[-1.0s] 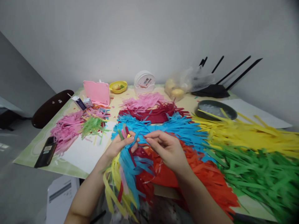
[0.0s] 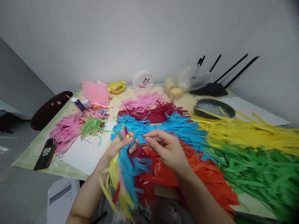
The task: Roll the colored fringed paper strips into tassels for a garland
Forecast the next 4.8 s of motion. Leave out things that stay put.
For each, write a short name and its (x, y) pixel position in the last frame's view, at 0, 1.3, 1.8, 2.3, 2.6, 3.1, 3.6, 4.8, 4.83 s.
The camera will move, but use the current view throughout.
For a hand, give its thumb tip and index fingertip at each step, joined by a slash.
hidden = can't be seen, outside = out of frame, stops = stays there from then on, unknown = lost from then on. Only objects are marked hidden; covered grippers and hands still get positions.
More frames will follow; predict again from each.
multicolored paper tassel bunch: (124, 169) (129, 166) (131, 167) (129, 158) (127, 157) (127, 165) (129, 167) stops
needle with white ribbon: (158, 167) (158, 163) (157, 162) (199, 126) (156, 169) (143, 133) (139, 139) (140, 141) (139, 142)
left hand: (133, 138)/(136, 142) (143, 142)/(139, 148) (145, 142)/(139, 146) (132, 132)/(137, 132) (135, 136)/(134, 133) (129, 136)/(130, 135) (131, 138)/(134, 134) (134, 141)/(135, 139) (135, 141)/(135, 140)
right hand: (144, 139)/(143, 142) (141, 142)/(139, 138) (145, 137)/(146, 141) (247, 103)/(245, 114) (137, 130)/(136, 127) (141, 136)/(142, 138) (142, 141)/(140, 145) (139, 142)/(138, 141) (139, 142)/(138, 137)

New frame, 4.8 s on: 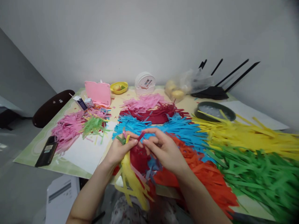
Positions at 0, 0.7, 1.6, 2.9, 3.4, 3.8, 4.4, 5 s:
needle with white ribbon: (143, 141) (154, 156) (155, 170) (142, 138) (152, 162) (153, 162) (166, 132) (138, 135)
left hand: (138, 140)/(137, 139) (140, 141)/(140, 141) (144, 143)/(142, 140) (135, 138)/(137, 134) (138, 140)/(141, 139) (139, 140)/(142, 140) (137, 138)/(140, 142) (143, 145)/(137, 142)
right hand: (142, 140)/(141, 136) (142, 142)/(138, 137) (136, 135)/(134, 135) (143, 140)/(145, 145) (143, 139)/(145, 141) (143, 138)/(144, 139) (190, 118)/(194, 120) (136, 139)/(137, 142)

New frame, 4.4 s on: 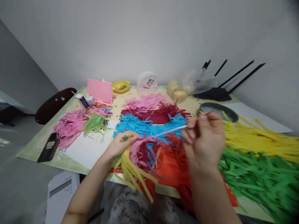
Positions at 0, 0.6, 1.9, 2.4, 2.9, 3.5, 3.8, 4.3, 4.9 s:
needle with white ribbon: (168, 131) (140, 134) (143, 133) (149, 154) (151, 158) (148, 151) (147, 147) (140, 136) (146, 151)
left hand: (138, 136)/(141, 140) (145, 144)/(139, 140) (135, 138)/(135, 130) (130, 140)/(139, 132) (134, 146)/(145, 141) (136, 140)/(143, 136) (136, 140)/(138, 139) (131, 135)/(130, 134) (132, 136)/(134, 134)
right hand: (192, 118)/(196, 119) (138, 137)/(139, 140) (147, 138)/(144, 140) (145, 137)/(146, 138) (142, 138)/(142, 138) (138, 139)/(135, 137) (143, 133)/(141, 131) (140, 139)/(140, 141) (139, 136)/(139, 131)

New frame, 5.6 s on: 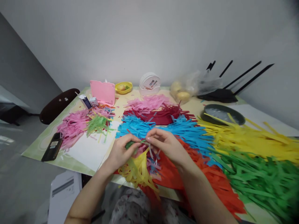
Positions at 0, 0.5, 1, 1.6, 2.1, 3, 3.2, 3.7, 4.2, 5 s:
multicolored paper tassel bunch: (139, 166) (138, 164) (130, 162) stops
multicolored paper tassel bunch: (100, 120) (100, 120) (100, 120) (97, 120) (104, 115) (108, 118) (107, 123) (114, 134) (137, 158) (136, 170)
needle with white ribbon: (150, 151) (175, 134) (149, 133) (135, 132) (133, 135) (131, 130) (128, 130) (136, 147) (143, 152) (159, 165)
left hand: (140, 144)/(141, 144) (136, 146)/(138, 146) (113, 128)/(116, 128) (108, 121)/(112, 113) (108, 116)/(111, 114) (108, 117)/(112, 114) (110, 112)/(111, 113) (115, 119)/(119, 117) (146, 135)/(147, 128) (140, 144)/(139, 142)
right hand: (145, 139)/(146, 141) (225, 117)/(224, 121) unknown

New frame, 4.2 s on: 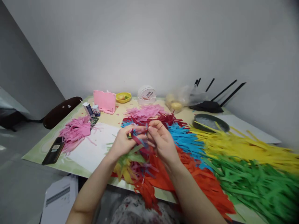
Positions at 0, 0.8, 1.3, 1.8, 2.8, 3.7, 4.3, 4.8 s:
multicolored paper tassel bunch: (135, 151) (135, 162) (133, 162) (136, 163) (133, 155) (135, 152) (139, 149) (121, 142)
needle with white ribbon: (141, 151) (154, 160) (152, 161) (151, 157) (143, 143) (144, 141) (147, 141) (186, 129)
left hand: (143, 136)/(144, 130) (139, 143)/(137, 142) (140, 146)/(141, 143) (147, 149)/(144, 150) (143, 145)/(137, 140) (133, 139)/(137, 136) (140, 149)/(143, 148) (119, 132)/(124, 127)
right hand: (149, 126)/(151, 127) (152, 147)/(149, 147) (146, 146)/(143, 151) (147, 144)/(145, 146) (139, 134)/(138, 135) (145, 141)/(145, 145) (144, 142)/(145, 141) (239, 116)/(240, 124)

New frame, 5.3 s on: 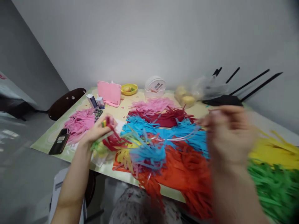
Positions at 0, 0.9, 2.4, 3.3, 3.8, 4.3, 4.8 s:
multicolored paper tassel bunch: (108, 141) (138, 156) (133, 155) (136, 160) stops
needle with white ribbon: (185, 137) (151, 139) (160, 130) (146, 139) (147, 141) (147, 143) (148, 134)
left hand: (115, 128)/(112, 125) (141, 136)/(142, 130) (137, 134)/(139, 133) (141, 136)/(140, 133) (141, 138)/(141, 137) (143, 139)/(142, 138) (148, 144)/(139, 139)
right hand: (199, 115)/(190, 119) (153, 141)/(150, 143) (165, 130)/(164, 128) (148, 142)/(147, 146) (147, 140)/(148, 139) (146, 140)/(147, 134) (151, 133)/(153, 134)

